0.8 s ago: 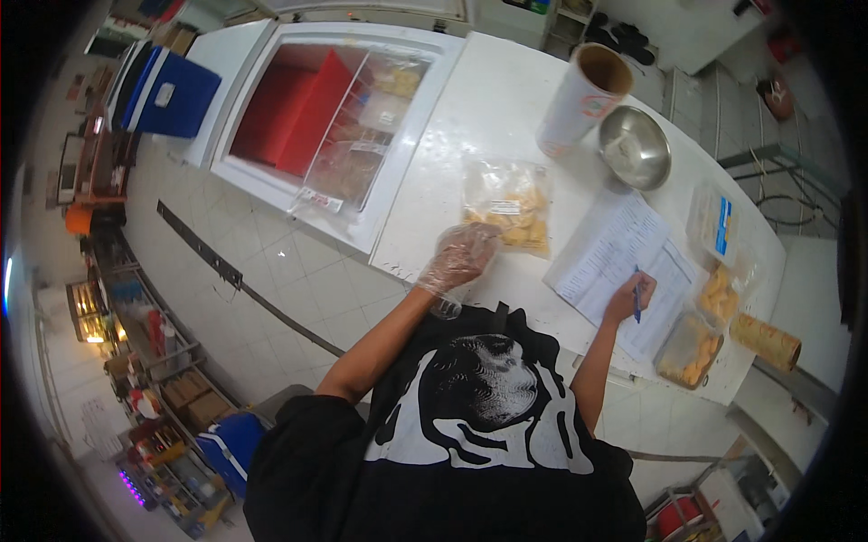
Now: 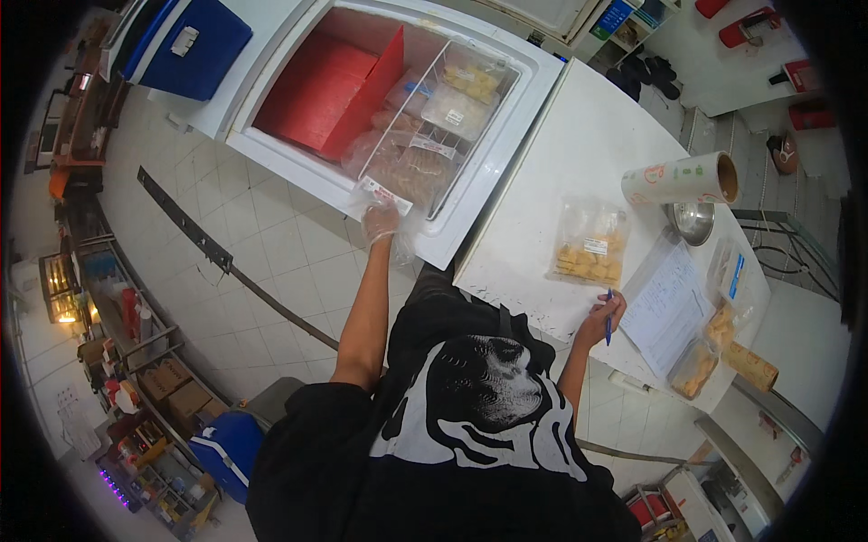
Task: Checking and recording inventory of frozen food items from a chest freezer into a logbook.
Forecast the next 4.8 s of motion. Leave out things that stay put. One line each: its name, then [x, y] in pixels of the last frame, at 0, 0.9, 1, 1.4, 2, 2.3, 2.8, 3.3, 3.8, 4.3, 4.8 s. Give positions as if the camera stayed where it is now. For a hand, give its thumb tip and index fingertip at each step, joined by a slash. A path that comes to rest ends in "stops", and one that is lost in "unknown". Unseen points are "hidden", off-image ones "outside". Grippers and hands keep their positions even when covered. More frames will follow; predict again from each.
clear bag of meat patties with red and white label: [393, 183] [322, 141] [355, 141] [524, 238] [581, 223] stops
clear bag of yellow nuggets: [591, 244] [588, 187] [589, 183] [585, 170] stops
blue ballpoint pen: [609, 320] [573, 237] [571, 242] [572, 321] [629, 367] [657, 336] [651, 326] stops
left hand: [392, 196]/[378, 211] [315, 133]/[309, 135] [351, 145]/[345, 144] [518, 219]/[524, 210] [632, 302]/[637, 297] [635, 323]/[642, 316] [637, 312]/[647, 299] stops
right hand: [615, 298]/[610, 293] [566, 212]/[586, 205] [568, 217]/[582, 210] [583, 299]/[588, 292] [640, 346]/[647, 343] [660, 314]/[666, 311] [653, 304]/[653, 308] stops

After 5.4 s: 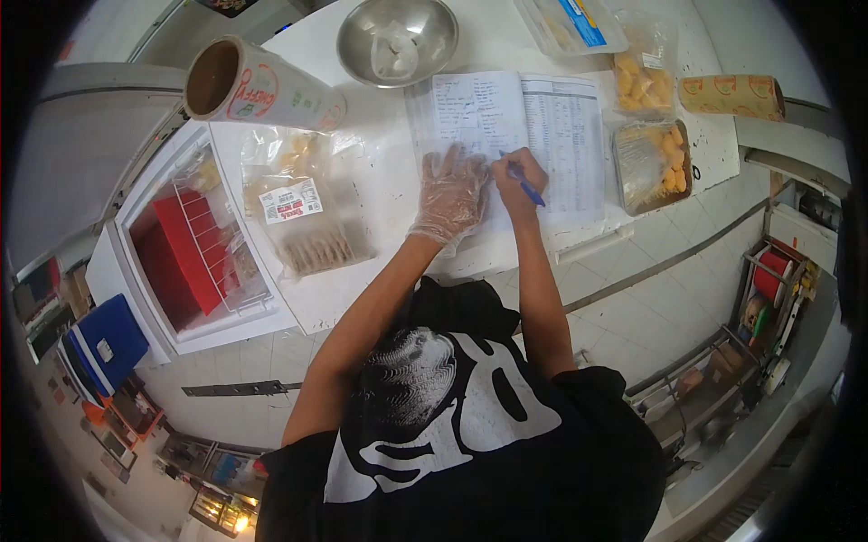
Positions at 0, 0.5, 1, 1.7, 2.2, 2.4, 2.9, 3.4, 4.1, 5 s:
blue ballpoint pen: [523, 182] [541, 176] [544, 170] [544, 170] [544, 171] [545, 170] [542, 174] [536, 179] [527, 182] [545, 176]
left hand: [483, 190]/[486, 168] [376, 245]/[361, 224] [327, 266]/[282, 262] [347, 265]/[306, 254] [356, 264]/[320, 248] [361, 264]/[326, 245] [384, 253]/[356, 225] [482, 214]/[483, 172] [482, 213]/[483, 170] [478, 209]/[479, 166]
right hand: [503, 159]/[508, 162] [518, 154]/[520, 157] [520, 147]/[522, 152] [521, 148]/[523, 152] [521, 148]/[523, 153] [522, 148]/[524, 152] [519, 150]/[521, 153] [514, 154]/[517, 160] [508, 156]/[511, 161] [523, 149]/[525, 156]

